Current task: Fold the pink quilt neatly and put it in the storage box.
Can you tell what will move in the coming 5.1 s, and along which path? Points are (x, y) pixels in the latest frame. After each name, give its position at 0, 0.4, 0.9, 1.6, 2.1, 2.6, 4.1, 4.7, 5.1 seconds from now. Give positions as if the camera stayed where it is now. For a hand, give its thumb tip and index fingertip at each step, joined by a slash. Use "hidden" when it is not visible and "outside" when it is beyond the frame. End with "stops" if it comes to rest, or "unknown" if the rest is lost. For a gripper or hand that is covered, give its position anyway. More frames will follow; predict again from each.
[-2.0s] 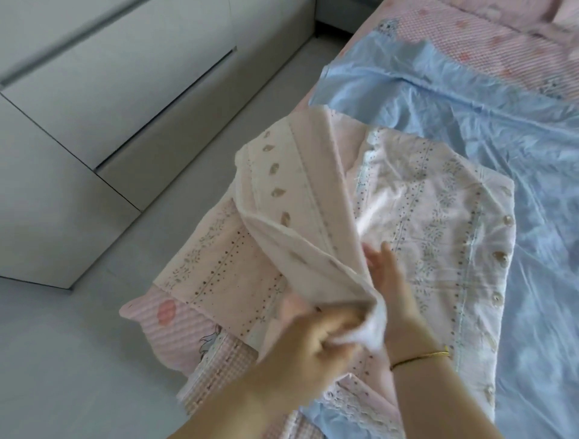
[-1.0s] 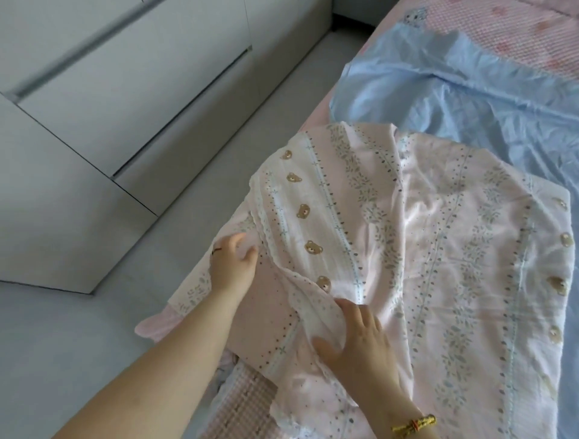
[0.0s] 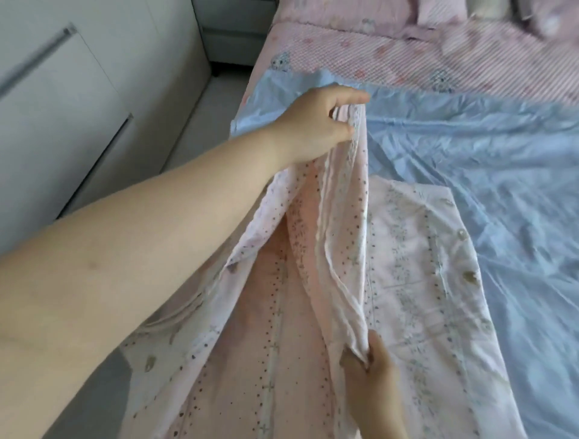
pink quilt with bear pattern: (335, 299) (387, 317) (356, 312) (410, 381) (407, 363) (396, 341) (377, 277) (380, 300) (393, 350)
left hand: (346, 122)/(363, 86) (449, 194)/(452, 176) (312, 256)/(280, 251) outside outside (379, 347)/(354, 334) (295, 229)/(287, 222) (305, 235)/(293, 228) (323, 436)/(279, 400)
right hand: (346, 346)/(349, 356) (473, 337)/(472, 352) (459, 335)/(459, 339) outside outside (539, 363)/(534, 364) (436, 167)/(437, 171) (455, 273)/(460, 284) (495, 430)/(514, 421)

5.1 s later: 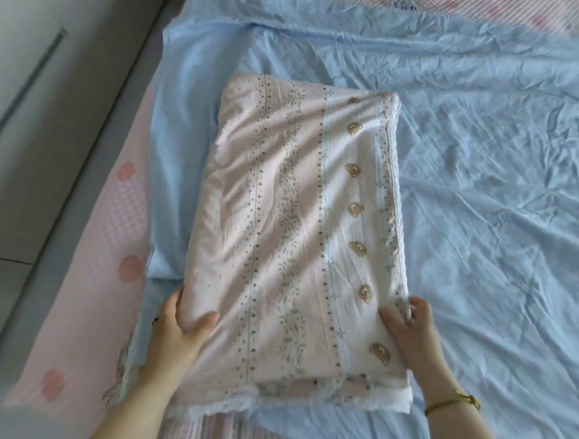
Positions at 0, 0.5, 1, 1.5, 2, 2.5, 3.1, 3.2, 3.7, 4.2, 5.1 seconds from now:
pink quilt with bear pattern: (299, 244) (297, 273) (296, 262) (302, 225) (302, 190) (302, 195) (304, 170) (308, 145) hidden (406, 170) (321, 189)
left hand: (224, 309)/(191, 286) (190, 348)/(184, 359) (179, 355)/(175, 345) (241, 196)/(220, 174) (248, 192)/(222, 187) (226, 143)/(201, 147) (240, 35)/(245, 48) outside unknown
right hand: (378, 306)/(396, 300) (424, 351)/(428, 363) (414, 365)/(423, 355) (395, 176)/(401, 171) (375, 82)/(376, 84) (374, 122)/(369, 135) (399, 99)/(393, 107) (427, 69)/(420, 78) unknown

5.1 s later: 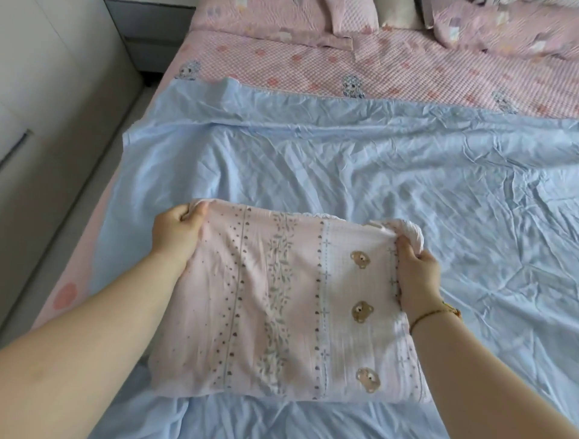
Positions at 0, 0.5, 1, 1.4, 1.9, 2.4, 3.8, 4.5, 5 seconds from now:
pink quilt with bear pattern: (289, 308) (284, 303) (293, 301) (304, 317) outside hidden hidden hidden outside
left hand: (203, 199)/(196, 227) (210, 213)/(198, 212) (216, 280)/(203, 286) (208, 285)/(208, 290) outside/(367, 375) unknown
right hand: (401, 237)/(395, 255) (368, 227)/(374, 240) (370, 276)/(372, 297) (431, 281)/(412, 300) unknown

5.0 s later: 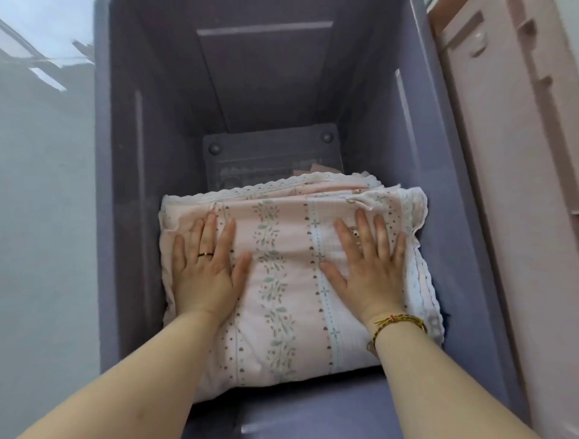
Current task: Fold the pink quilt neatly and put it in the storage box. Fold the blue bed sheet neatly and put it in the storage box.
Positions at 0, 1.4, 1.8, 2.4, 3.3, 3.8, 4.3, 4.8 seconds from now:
pink quilt with bear pattern: (294, 285) (269, 303) hidden hidden hidden hidden hidden hidden
left hand: (249, 250)/(229, 212) (156, 353)/(175, 314) unknown
right hand: (321, 250)/(338, 215) (343, 285)/(335, 256) unknown

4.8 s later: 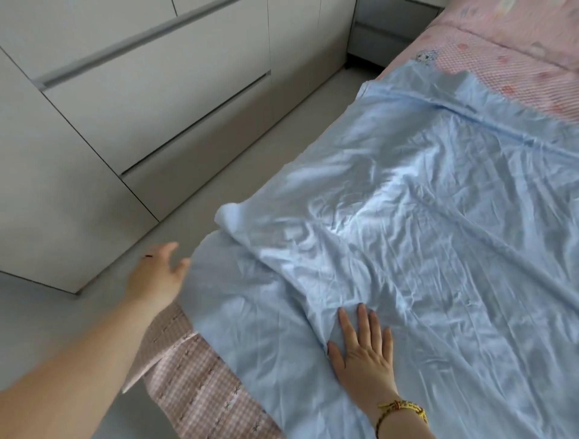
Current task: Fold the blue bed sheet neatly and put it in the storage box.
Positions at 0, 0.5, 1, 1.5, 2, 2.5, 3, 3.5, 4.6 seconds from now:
light blue bed sheet: (425, 253) (411, 247) (417, 241) (405, 208) (436, 159) (456, 163) (457, 166) (451, 133) (444, 262)
left hand: (185, 259)/(173, 241) (217, 268)/(175, 258) (141, 296)/(143, 302) (260, 220)/(255, 203) (319, 150)/(311, 145) (397, 73)/(383, 67) (402, 55)/(411, 43) (393, 97)/(409, 63) (293, 227)/(319, 194)
right hand: (337, 349)/(360, 302) (327, 328)/(332, 321) (340, 331)/(347, 288) (340, 211)/(359, 193) (388, 153)/(413, 144) (386, 165)/(410, 154) (391, 162)/(414, 153) (392, 160)/(414, 150) (414, 231)/(419, 208)

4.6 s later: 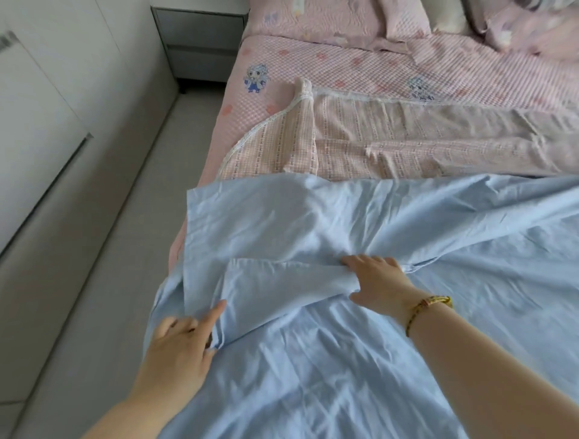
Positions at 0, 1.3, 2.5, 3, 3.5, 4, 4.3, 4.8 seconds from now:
light blue bed sheet: (389, 299) (437, 345) outside outside outside outside outside outside
left hand: (218, 363)/(228, 302) (306, 385)/(295, 376) outside outside outside outside outside outside
right hand: (346, 281)/(336, 249) (419, 354)/(399, 331) outside outside outside outside outside outside

